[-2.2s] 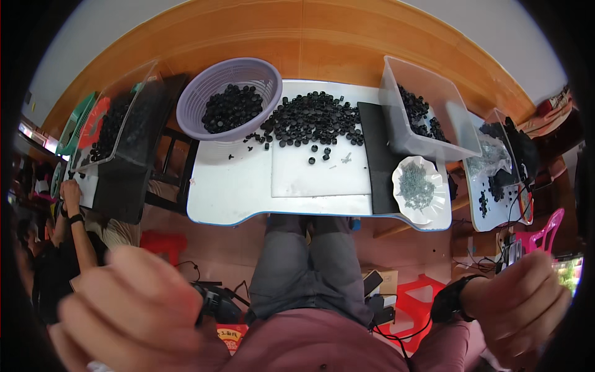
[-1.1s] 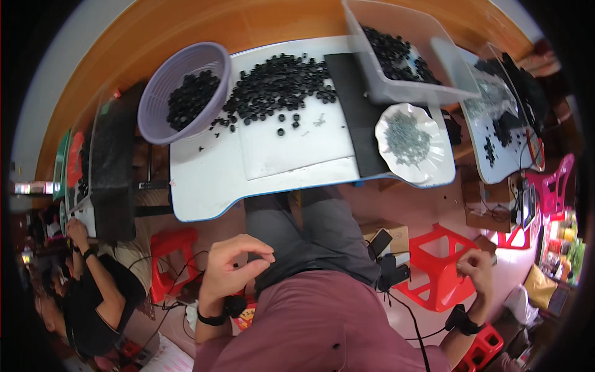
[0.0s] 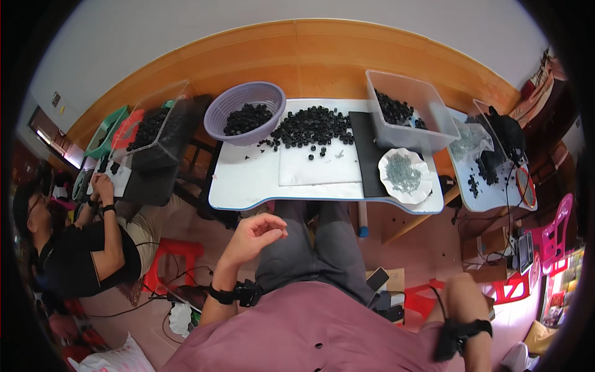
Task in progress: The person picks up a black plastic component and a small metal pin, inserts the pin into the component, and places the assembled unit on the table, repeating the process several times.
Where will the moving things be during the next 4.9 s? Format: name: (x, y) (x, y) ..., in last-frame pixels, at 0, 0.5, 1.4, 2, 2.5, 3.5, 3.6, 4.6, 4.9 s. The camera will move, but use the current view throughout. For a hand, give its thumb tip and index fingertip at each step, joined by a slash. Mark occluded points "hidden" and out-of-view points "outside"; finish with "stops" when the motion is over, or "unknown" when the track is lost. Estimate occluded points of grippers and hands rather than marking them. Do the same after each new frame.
round black plastic cap: (311, 157) (311, 157) (320, 149) (324, 137) stops
small black plastic connector: hidden hidden hidden hidden (320, 145) (330, 169) stops
left hand: (282, 231)/(288, 224) (310, 184)/(310, 176) (319, 166)/(316, 159) (324, 147)/(326, 141) (316, 147)/(321, 142) (330, 172)/(331, 165) stops
right hand: (451, 331)/(452, 329) (386, 214)/(390, 210) (347, 166)/(349, 163) (346, 165)/(347, 161) (345, 164)/(346, 161) (342, 167)/(341, 163) stops

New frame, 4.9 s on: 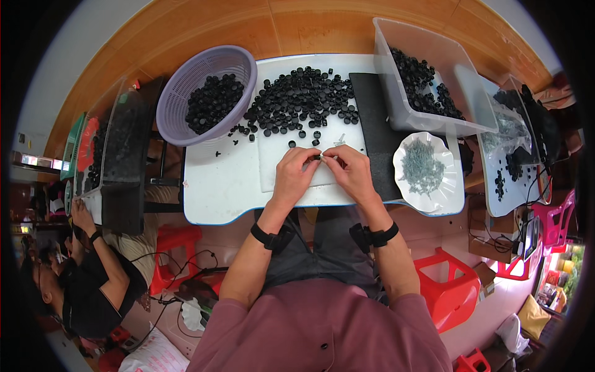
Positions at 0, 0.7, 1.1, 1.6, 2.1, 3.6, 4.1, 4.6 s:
round black plastic cap: (292, 144) (292, 144) (292, 144) (292, 144) (292, 144) (292, 144) (311, 153) (313, 156)
left hand: (317, 162)/(317, 152) (319, 163)/(317, 152) (317, 163)/(316, 152) (317, 164)/(316, 153) (316, 162)/(317, 155) (301, 153)/(296, 138) (314, 157)/(308, 144) (317, 161)/(314, 149)

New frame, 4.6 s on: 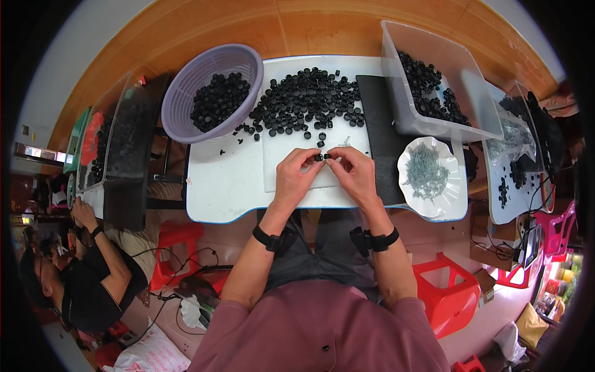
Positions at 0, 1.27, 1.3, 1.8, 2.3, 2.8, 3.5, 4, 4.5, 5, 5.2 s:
right hand: (330, 162)/(331, 152) (332, 160)/(328, 152) (332, 160)/(328, 152) (331, 159)/(328, 152) (331, 162)/(327, 154) (329, 163)/(323, 154) (333, 162)/(321, 149) (333, 168)/(317, 147) (324, 157)/(322, 149) (323, 159)/(321, 153) (322, 160)/(320, 155)

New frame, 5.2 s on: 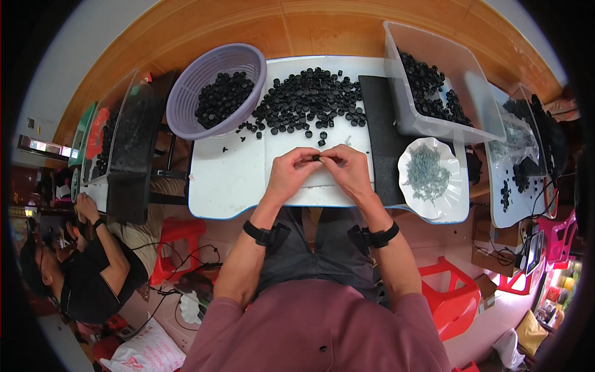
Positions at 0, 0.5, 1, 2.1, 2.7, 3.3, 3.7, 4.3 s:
small metal pin: hidden hidden (324, 155) (349, 143) (358, 149) (361, 146) (360, 145) hidden
right hand: (323, 159)/(322, 154) (325, 159)/(323, 155) (329, 158)/(328, 155) (350, 146)/(351, 145) (360, 151)/(359, 146) (365, 149)/(363, 145) (365, 148)/(362, 144) (338, 151)/(338, 146)

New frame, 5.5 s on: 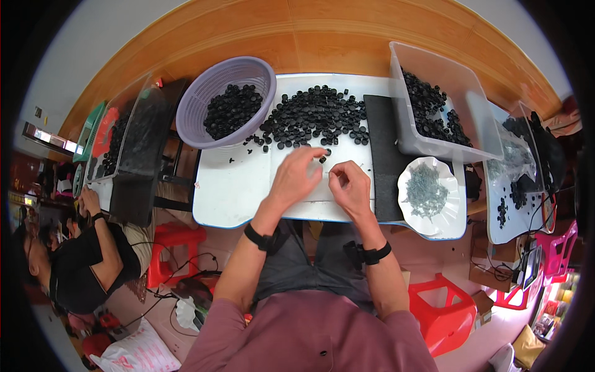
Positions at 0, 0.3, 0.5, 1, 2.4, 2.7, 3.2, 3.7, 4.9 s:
small black plastic connector: hidden hidden (315, 130) hidden hidden (321, 176) (322, 171) (324, 172) (330, 170)
left hand: (320, 167)/(325, 151) (312, 134)/(317, 126) (313, 137)/(315, 128) (317, 139)/(316, 131) (320, 180)/(320, 166) (321, 181)/(321, 167) (321, 178)/(318, 165) (320, 177)/(319, 168) (316, 173)/(313, 160)

